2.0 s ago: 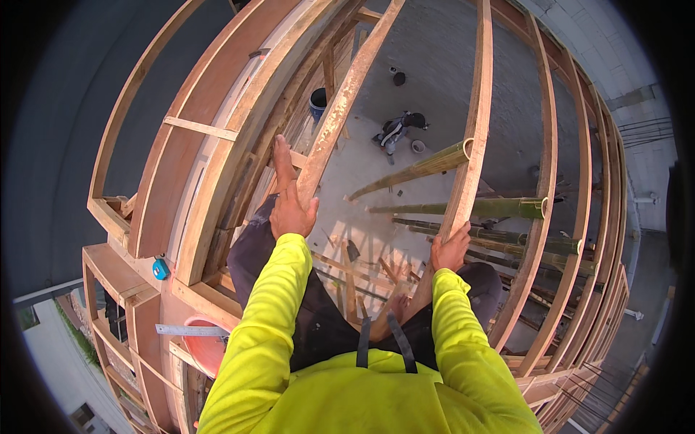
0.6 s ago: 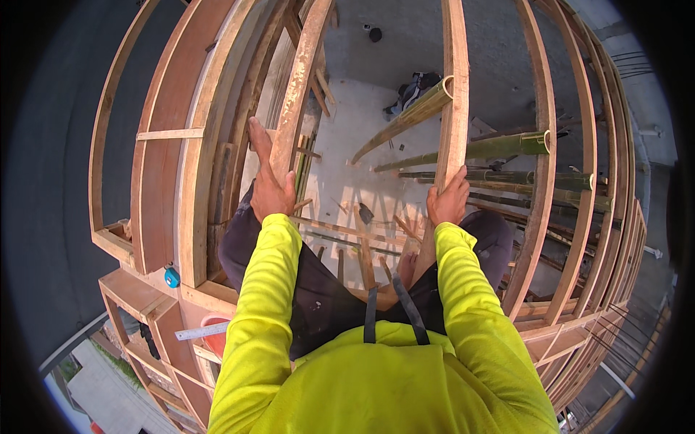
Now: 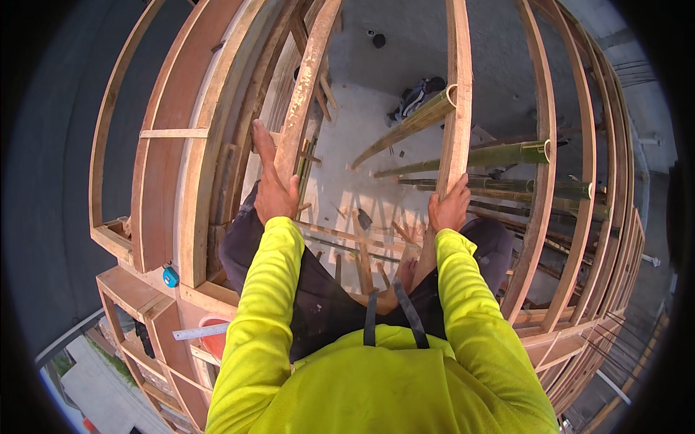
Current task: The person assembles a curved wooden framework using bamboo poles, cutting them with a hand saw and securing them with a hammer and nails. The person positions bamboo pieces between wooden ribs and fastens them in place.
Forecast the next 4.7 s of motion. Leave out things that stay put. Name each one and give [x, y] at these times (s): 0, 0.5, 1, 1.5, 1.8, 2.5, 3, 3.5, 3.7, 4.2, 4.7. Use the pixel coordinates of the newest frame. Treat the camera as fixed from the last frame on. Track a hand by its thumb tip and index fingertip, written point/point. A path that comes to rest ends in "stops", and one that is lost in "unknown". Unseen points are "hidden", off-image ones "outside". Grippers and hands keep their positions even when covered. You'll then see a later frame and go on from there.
left hand: [294, 177]/[270, 163] [294, 177]/[269, 162] [294, 178]/[269, 163] [294, 178]/[269, 162] [295, 179]/[270, 162] [297, 181]/[272, 164] [297, 181]/[272, 162] [299, 180]/[274, 163] [298, 181]/[273, 164] [302, 178]/[276, 161] [310, 182]/[273, 168]

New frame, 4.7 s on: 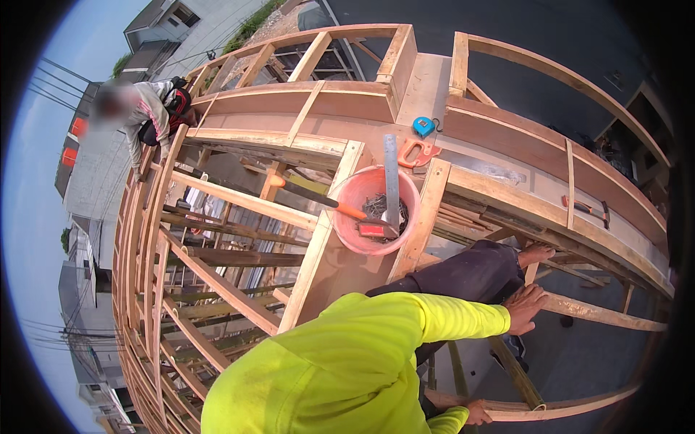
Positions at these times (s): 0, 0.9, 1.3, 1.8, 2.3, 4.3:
left hand: [531, 325]/[547, 297] [472, 269]/[474, 240] [446, 229]/[441, 202] [448, 239]/[454, 205] [472, 205]/[483, 172] [463, 184]/[455, 178]
right hand: [483, 400]/[491, 419] [490, 368]/[507, 385] [484, 371]/[500, 390] [468, 406]/[490, 422] [474, 421]/[488, 424] unknown

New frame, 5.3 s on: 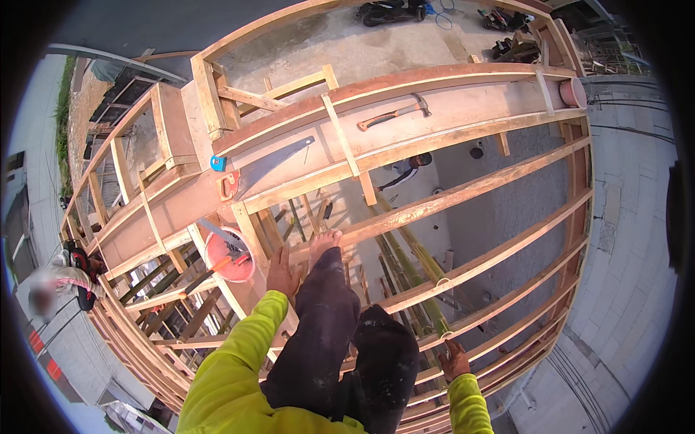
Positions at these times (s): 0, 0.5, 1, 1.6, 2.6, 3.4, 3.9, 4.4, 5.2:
left hand: [300, 267]/[284, 244] [183, 280]/[164, 267] [147, 258]/[127, 244] [121, 290]/[116, 286] [80, 179]/[89, 187] [106, 199]/[119, 208] [88, 158]/[101, 167] [94, 155]/[106, 163] [92, 79]/[100, 87]
right hand: [440, 357]/[448, 341] [498, 352]/[505, 333] [504, 346]/[512, 335] [597, 132]/[590, 113] [458, 88]/[457, 90] [424, 87]/[432, 67] [434, 125]/[442, 109] [430, 146]/[439, 135] [357, 249]/[391, 237]

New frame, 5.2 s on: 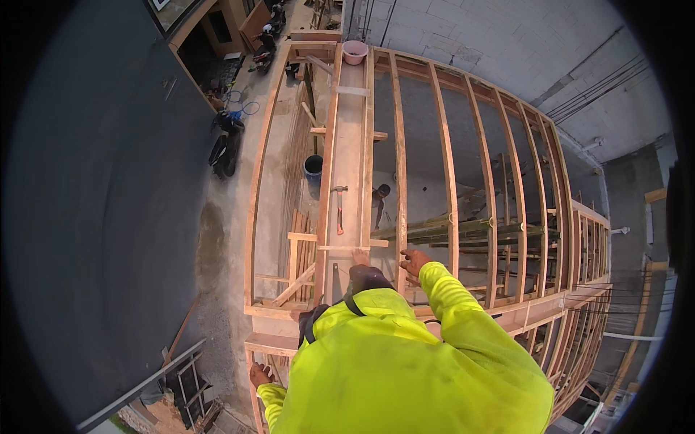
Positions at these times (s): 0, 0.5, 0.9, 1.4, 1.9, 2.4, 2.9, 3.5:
left hand: [253, 362]/[257, 362] [241, 339]/[244, 340] [241, 337]/[243, 336] [252, 357]/[255, 357] [265, 366]/[268, 365] [265, 362]/[272, 362] [280, 365]/[287, 365] [290, 367]/[297, 367]
right hand: [401, 264]/[402, 251] [409, 296]/[414, 286] [405, 292]/[409, 281] [395, 275]/[396, 263] [382, 258]/[382, 246] [385, 256]/[385, 243] [389, 258]/[391, 244] [386, 254]/[387, 240]

